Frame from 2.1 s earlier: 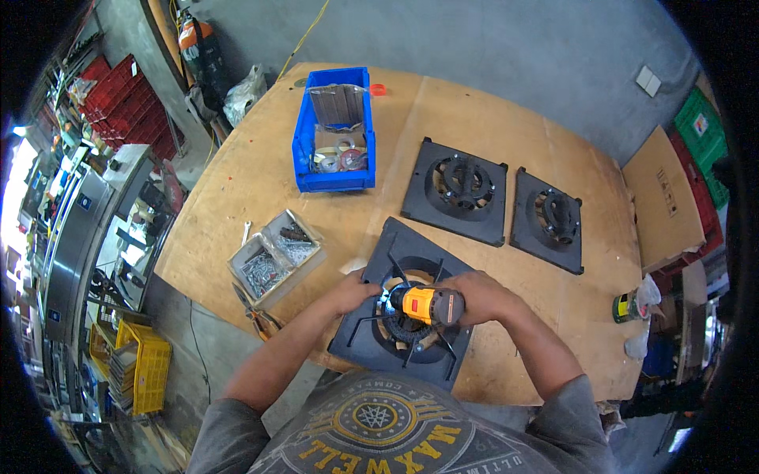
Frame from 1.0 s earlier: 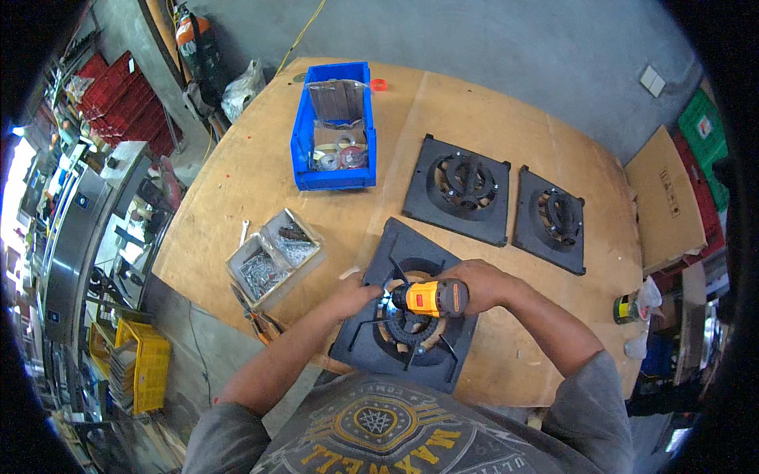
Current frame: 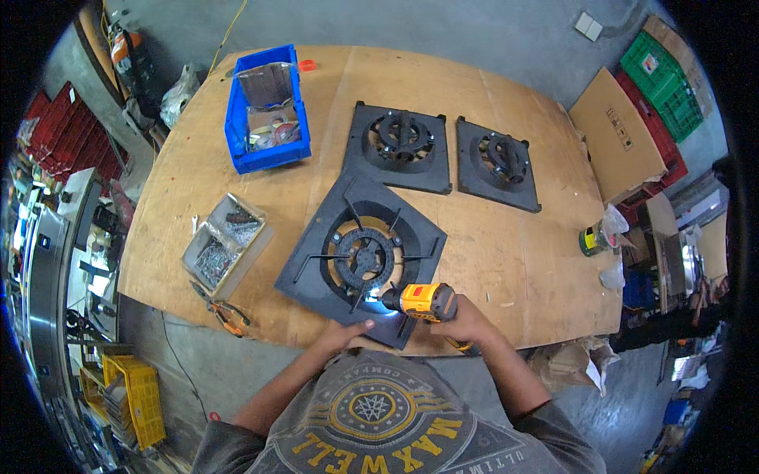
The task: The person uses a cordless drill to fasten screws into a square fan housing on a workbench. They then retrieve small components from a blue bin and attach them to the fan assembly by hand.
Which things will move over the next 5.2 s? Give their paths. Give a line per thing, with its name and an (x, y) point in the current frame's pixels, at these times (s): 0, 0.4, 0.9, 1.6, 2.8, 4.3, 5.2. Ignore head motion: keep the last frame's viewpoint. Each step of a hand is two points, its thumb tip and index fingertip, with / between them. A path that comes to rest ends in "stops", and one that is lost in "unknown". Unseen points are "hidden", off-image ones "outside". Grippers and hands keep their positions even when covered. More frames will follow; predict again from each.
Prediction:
orange and black cordless drill: (426, 302) (424, 306) (421, 310) (417, 312) (454, 249) (446, 236) (526, 285)
right hand: (429, 331)/(427, 310) (431, 332)/(428, 309) (427, 330)/(419, 299) (435, 324)/(416, 296) (449, 276)/(447, 264) (453, 271)/(447, 252) (528, 302)/(535, 281)

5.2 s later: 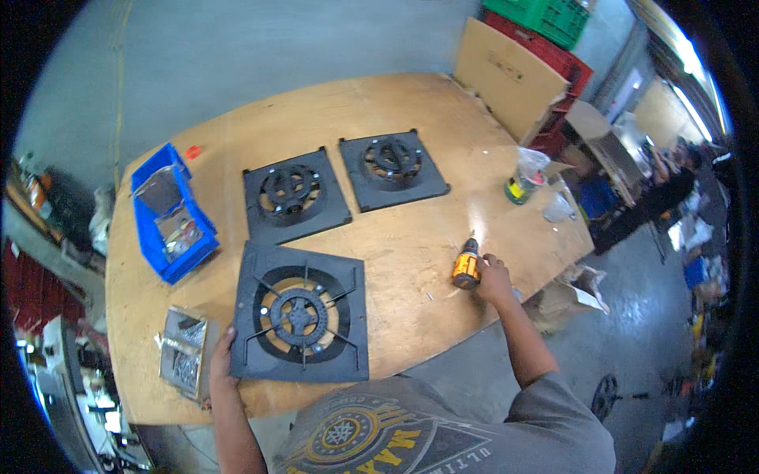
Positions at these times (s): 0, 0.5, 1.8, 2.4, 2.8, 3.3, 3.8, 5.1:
square black fan housing: (299, 316) (302, 316) (296, 315) (289, 302) (308, 298) (324, 292) (333, 291) (333, 291)
small brass and black fitting: hidden (410, 305) (444, 288) (482, 276) hidden hidden hidden hidden
left hand: (231, 328)/(243, 321) (242, 379)/(245, 377) (233, 357)/(249, 339) (219, 315)/(248, 302) (366, 317)/(338, 286) (372, 322)/(358, 301) (291, 278)/(279, 274) (197, 284)/(189, 269)
right hand: (479, 282)/(477, 260) (411, 313)/(408, 308) (439, 290)/(438, 280) (480, 278)/(484, 271) (482, 278)/(486, 271) (486, 274)/(491, 265) (489, 272)/(493, 264) (436, 322)/(444, 317)

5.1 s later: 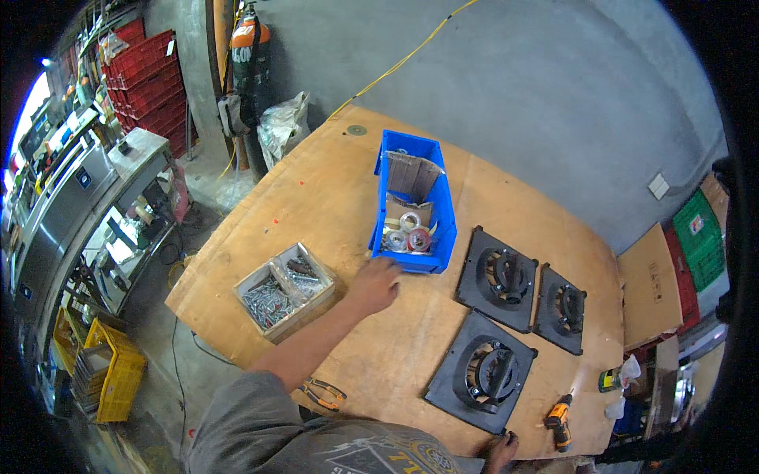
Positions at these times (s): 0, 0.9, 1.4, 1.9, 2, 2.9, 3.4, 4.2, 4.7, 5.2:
blue plastic parts bin: (413, 204) (391, 282) (393, 295) stops
small brass and black fitting: hidden (505, 441) (507, 439) (507, 441) (507, 441) (484, 398) (479, 436) (479, 433) (468, 429) (472, 436)
left hand: (394, 287)/(396, 269) (388, 378)/(382, 358) (370, 351)/(374, 338) (368, 341)/(373, 333) (357, 357)/(358, 348) (463, 348)/(469, 324) (410, 245)/(411, 237) (418, 247)/(411, 239) (408, 260)/(411, 249) (407, 257)/(407, 247)
right hand: (507, 434)/(510, 434) (501, 442)/(507, 438) (503, 442)/(510, 437) (503, 442)/(509, 437) (503, 442)/(509, 437) (481, 397)/(479, 392) (469, 434)/(472, 432) (469, 433)/(471, 429) (461, 428)/(464, 423) (463, 434)/(466, 430)

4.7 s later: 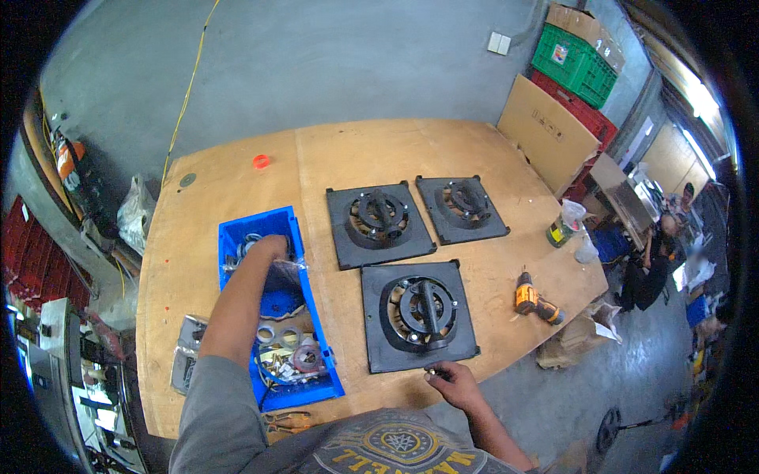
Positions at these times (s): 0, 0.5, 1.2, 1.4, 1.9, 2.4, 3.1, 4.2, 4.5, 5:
square black fan housing: (419, 314) (419, 314) (419, 314) (419, 314) (419, 314) (419, 314) (419, 314) (416, 318) (399, 326) (395, 330)
stack of silver metal discs: hidden hidden (248, 222) (239, 230) (369, 346) (427, 359) (480, 331) stops
single slotted silver metal disc: hidden hidden (267, 225) (257, 227) (420, 337) (479, 345) (529, 319) (507, 336) (508, 341) (464, 345)
small brass and black fitting: (436, 373) (448, 376) (452, 376) (441, 367) (421, 373) hidden hidden hidden hidden hidden
left hand: (284, 264)/(283, 251) (282, 261)/(279, 252) (262, 224)/(257, 212) (254, 231)/(248, 217) (386, 354)/(388, 334) (442, 358)/(438, 345) (489, 334)/(484, 321) (420, 301)/(405, 282) (399, 306)/(379, 293) (391, 305)/(368, 299)
right hand: (427, 378)/(430, 369) (435, 380)/(438, 374) (439, 381)/(442, 376) (430, 373)/(434, 367) (422, 362)/(412, 355) (445, 351)/(436, 353) (510, 324)/(513, 322) (480, 350)/(487, 335) (470, 357)/(474, 339) (424, 361)/(428, 342)

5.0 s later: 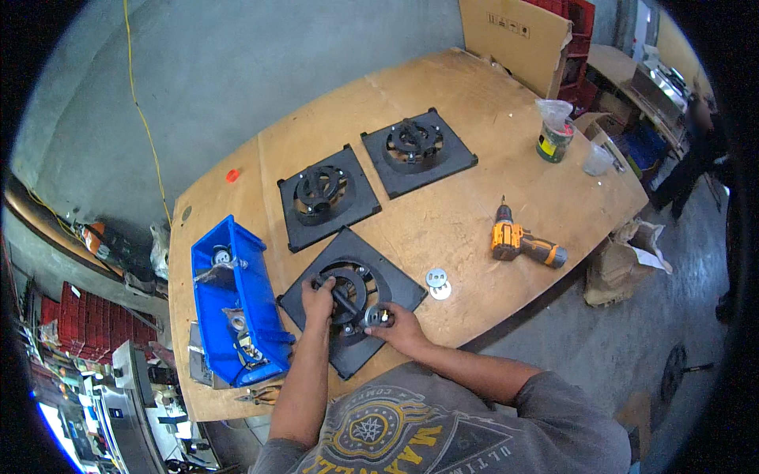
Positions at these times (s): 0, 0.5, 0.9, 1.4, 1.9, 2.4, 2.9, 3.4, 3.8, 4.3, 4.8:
left hand: (333, 278)/(317, 276) (298, 305)/(290, 289) (211, 258)/(207, 250) (225, 240)/(227, 236) (237, 249)/(239, 250) (222, 247)/(222, 246) (223, 267)/(226, 259) (244, 254)/(245, 253) (249, 258)/(248, 253) (252, 254)/(252, 251) (255, 249)/(255, 250)
right hand: (367, 332)/(379, 309) (368, 337)/(382, 317) (382, 329)/(395, 313) (443, 348)/(455, 340) (464, 365)/(478, 356) (464, 362)/(476, 350) (460, 355)/(468, 344) (463, 364)/(473, 355) (461, 354)/(470, 343) (449, 352)/(465, 346) (455, 358)/(472, 350)

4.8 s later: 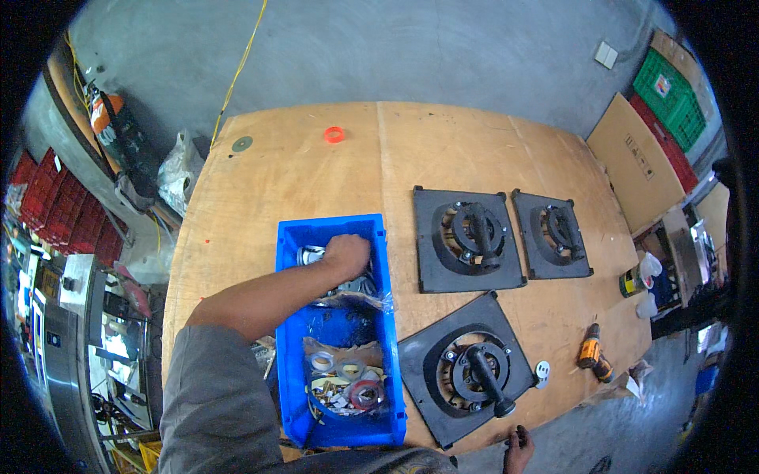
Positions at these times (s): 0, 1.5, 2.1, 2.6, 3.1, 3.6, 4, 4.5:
square black fan housing: (470, 369) (470, 369) (470, 369) (470, 369) (474, 367) (452, 356) (465, 351) (464, 347)
single slotted silver metal disc: (505, 408) (505, 408) (505, 408) (505, 408) (505, 408) (478, 396) (498, 382) (495, 376)
small brass and black fitting: hidden (510, 443) (506, 432) (500, 451) (517, 424) (491, 407) (509, 386) (505, 390)
left hand: (360, 256)/(355, 254) (359, 241)/(357, 243) (377, 293)/(375, 284) (481, 452)/(487, 435) (501, 424)/(506, 403) (472, 412)/(495, 391) (495, 400)/(515, 374) (494, 393)/(507, 369)
right hand: (510, 432)/(519, 426) (503, 442)/(507, 436) (493, 436)/(506, 422) (499, 463)/(511, 439) (509, 427)/(513, 417) (486, 409)/(489, 401) (503, 391)/(507, 383) (501, 393)/(507, 383)

